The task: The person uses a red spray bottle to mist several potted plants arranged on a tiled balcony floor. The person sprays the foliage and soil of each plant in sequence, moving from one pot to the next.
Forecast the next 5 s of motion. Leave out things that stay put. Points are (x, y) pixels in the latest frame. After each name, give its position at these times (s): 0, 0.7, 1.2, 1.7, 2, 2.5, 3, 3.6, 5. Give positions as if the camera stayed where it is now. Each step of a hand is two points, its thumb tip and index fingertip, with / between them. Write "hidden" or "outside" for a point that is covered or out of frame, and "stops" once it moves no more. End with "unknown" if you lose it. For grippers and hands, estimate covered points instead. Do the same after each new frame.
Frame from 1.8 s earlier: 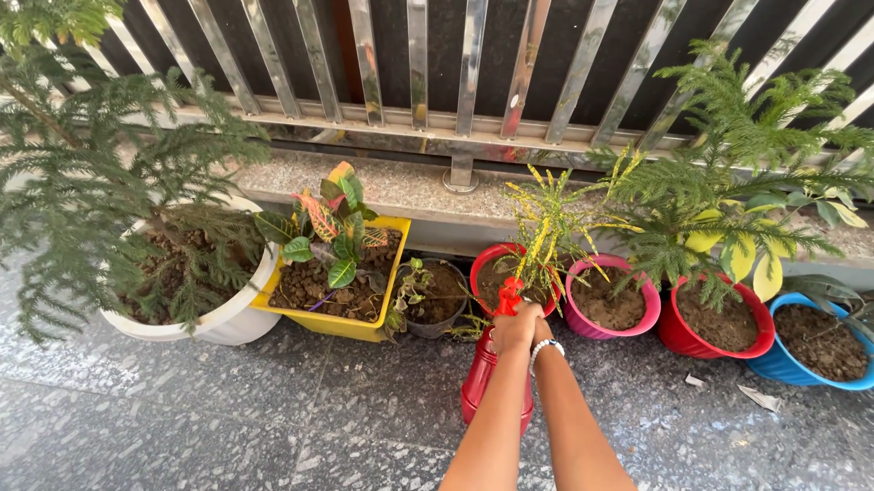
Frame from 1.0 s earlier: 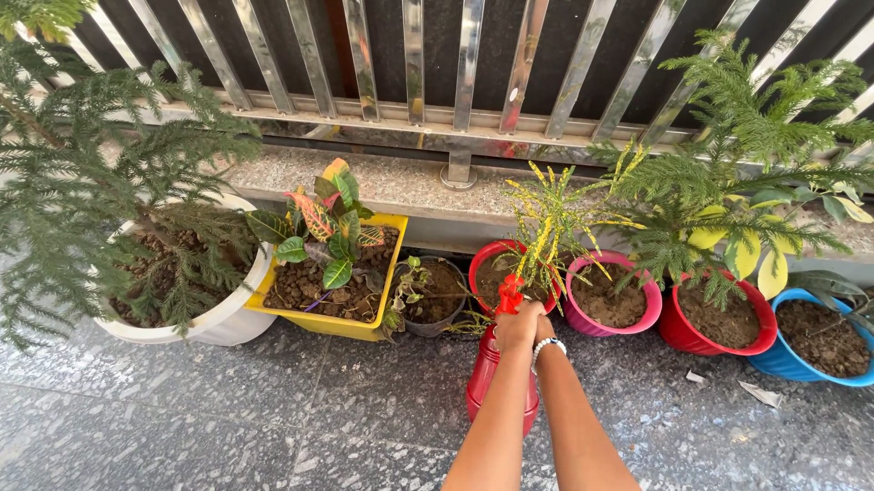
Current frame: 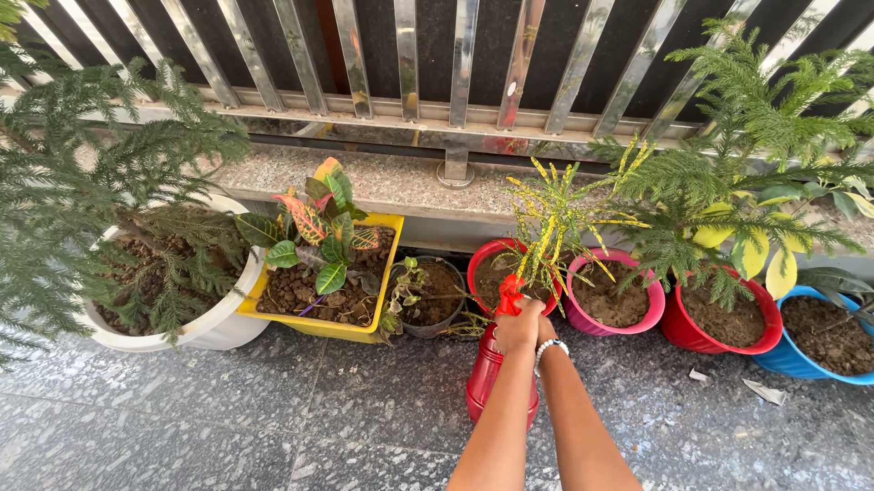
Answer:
red spray bottle: (494, 363) (496, 361) (496, 361) (494, 362) (494, 361) (493, 361) (494, 361) (495, 362) (615, 401)
left hand: (542, 306)/(505, 321) (543, 303)/(507, 319) (543, 303)/(505, 320) (541, 304)/(504, 319) (539, 305)/(505, 320) (537, 304)/(507, 320) (538, 302)/(510, 317) (539, 300)/(508, 317) (647, 326)/(622, 337)
right hand: (522, 300)/(515, 309) (524, 297)/(515, 312) (523, 296)/(515, 310) (521, 299)/(514, 309) (520, 303)/(513, 311) (519, 301)/(513, 311) (520, 301)/(513, 310) (520, 299)/(514, 308) (622, 321)/(606, 335)

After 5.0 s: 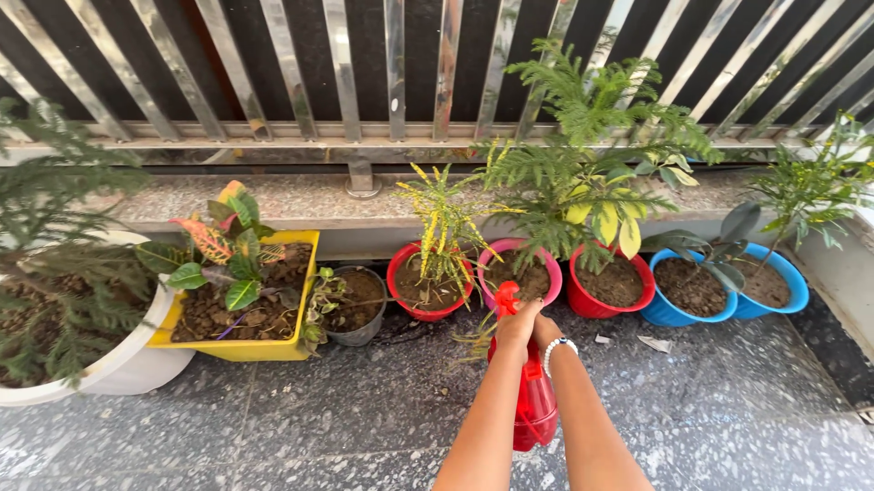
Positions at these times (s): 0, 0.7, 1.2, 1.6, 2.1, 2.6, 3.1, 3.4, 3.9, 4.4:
left hand: (540, 302)/(525, 317) (563, 308)/(554, 320) (545, 309)/(534, 318) (540, 304)/(524, 322) (535, 296)/(525, 315) (537, 309)/(527, 315) stops
right hand: (522, 302)/(513, 317) (550, 309)/(540, 319) (534, 309)/(525, 322) (533, 305)/(521, 320) (530, 304)/(513, 316) stops

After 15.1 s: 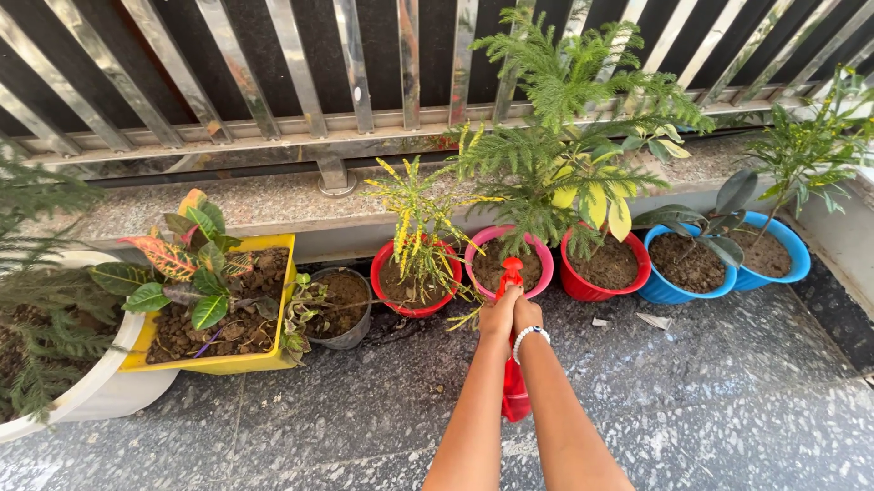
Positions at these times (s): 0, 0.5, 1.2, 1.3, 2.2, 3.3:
red spray bottle: (512, 351) (521, 350) (559, 348) (559, 347) (569, 344) (565, 339)
left hand: (517, 290)/(516, 297) (548, 291)/(543, 294) (613, 332)/(595, 300) (614, 331)/(597, 302) (610, 324)/(593, 298) (609, 322)/(592, 293)
right hand: (516, 290)/(508, 306) (540, 284)/(535, 306) (599, 291)/(584, 307) stops

